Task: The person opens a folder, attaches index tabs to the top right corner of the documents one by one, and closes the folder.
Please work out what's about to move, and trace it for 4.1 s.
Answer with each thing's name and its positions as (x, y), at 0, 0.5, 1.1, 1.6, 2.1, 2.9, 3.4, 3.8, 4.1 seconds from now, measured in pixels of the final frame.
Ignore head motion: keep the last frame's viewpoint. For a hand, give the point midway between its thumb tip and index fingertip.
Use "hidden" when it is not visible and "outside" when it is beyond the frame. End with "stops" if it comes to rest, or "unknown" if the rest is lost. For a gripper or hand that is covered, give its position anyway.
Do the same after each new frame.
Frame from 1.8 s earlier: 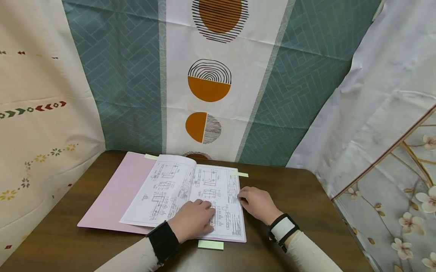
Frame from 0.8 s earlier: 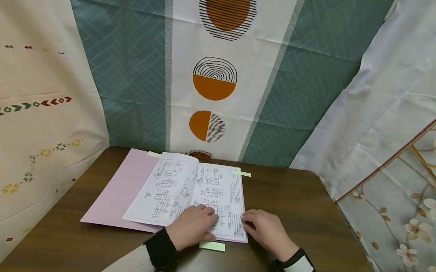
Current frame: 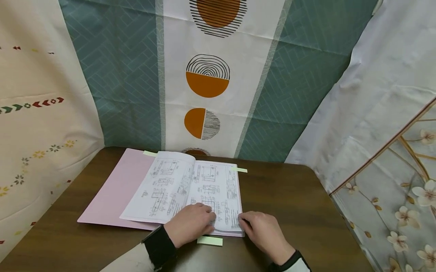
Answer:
white technical drawing page: (213, 192) (215, 192) (215, 192) (204, 179) (187, 181) (181, 180) (177, 177) (164, 185) (162, 185)
left hand: (210, 227) (213, 222) (209, 216) (187, 209) (170, 209) (175, 201) (182, 200) (185, 200) (190, 199)
right hand: (237, 222) (243, 214) (235, 231) stops

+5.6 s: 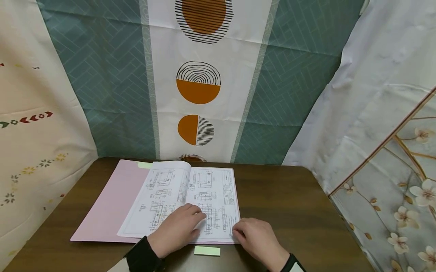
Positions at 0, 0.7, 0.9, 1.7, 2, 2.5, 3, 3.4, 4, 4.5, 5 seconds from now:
pad of green index tabs: (207, 251) (208, 251) (208, 250) (209, 238) (208, 226) (210, 207) (210, 206) (209, 206) (208, 204) (209, 204) (210, 207)
left hand: (200, 225) (199, 255) (198, 254) (197, 240) (198, 228) (200, 211) (201, 210) (203, 211) stops
right hand: (231, 236) (224, 229) (223, 229) (223, 226) (221, 221) (217, 211) (213, 211) (213, 211) (214, 207) stops

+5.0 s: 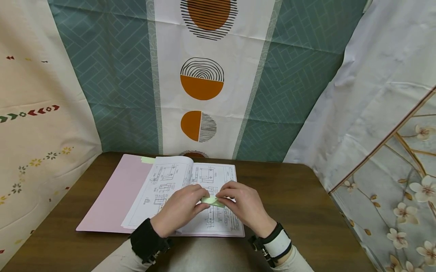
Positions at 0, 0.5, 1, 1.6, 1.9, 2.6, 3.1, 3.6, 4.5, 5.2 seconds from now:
pad of green index tabs: (213, 202) (213, 203) (215, 206) (213, 204) (211, 207) (208, 227) (209, 238) (209, 241) stops
single green index tab: (213, 199) (212, 199) (213, 199) (219, 189) (219, 188) (220, 189) (220, 190) (219, 191) (219, 192) (223, 188)
left hand: (207, 204) (208, 206) (208, 209) (205, 208) (204, 210) (201, 230) (202, 239) (199, 243) (201, 227) (195, 208)
right hand: (216, 201) (216, 200) (218, 198) (224, 191) (224, 191) (224, 192) (224, 192) (223, 193) (223, 194) (228, 190)

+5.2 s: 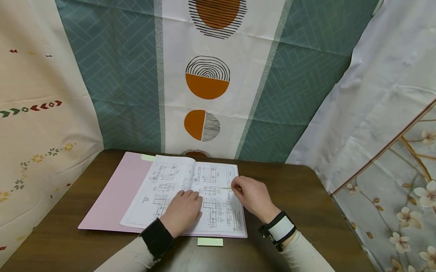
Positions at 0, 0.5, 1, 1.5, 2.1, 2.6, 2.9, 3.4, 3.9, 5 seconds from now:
single green index tab: (226, 188) (230, 181) (235, 174) (234, 167) (234, 169) (235, 171) stops
left hand: (198, 208) (198, 208) (199, 208) (199, 208) (199, 208) (200, 208) (200, 208) (201, 207) (228, 184) (233, 178)
right hand: (231, 190) (233, 182) (236, 172) (235, 168) (236, 171) stops

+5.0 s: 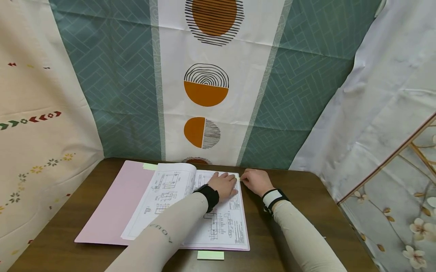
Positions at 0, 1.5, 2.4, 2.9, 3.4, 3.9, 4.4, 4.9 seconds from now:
left hand: (234, 186) (232, 186) (215, 221) (213, 235) (216, 243) (218, 244) (219, 243) (215, 240)
right hand: (240, 180) (240, 180) (240, 202) (240, 216) (240, 226) stops

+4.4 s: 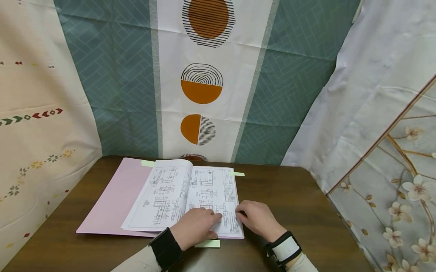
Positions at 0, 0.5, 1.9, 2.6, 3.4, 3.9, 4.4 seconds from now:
white technical drawing page: (213, 197) (213, 196) (215, 193) (196, 182) (185, 184) (177, 181) (166, 189)
single green index tab: (237, 174) (237, 174) (237, 174) (199, 140) hidden hidden (159, 160)
left hand: (216, 231) (212, 228) (204, 211) (175, 211) (168, 210) (176, 202) (180, 207)

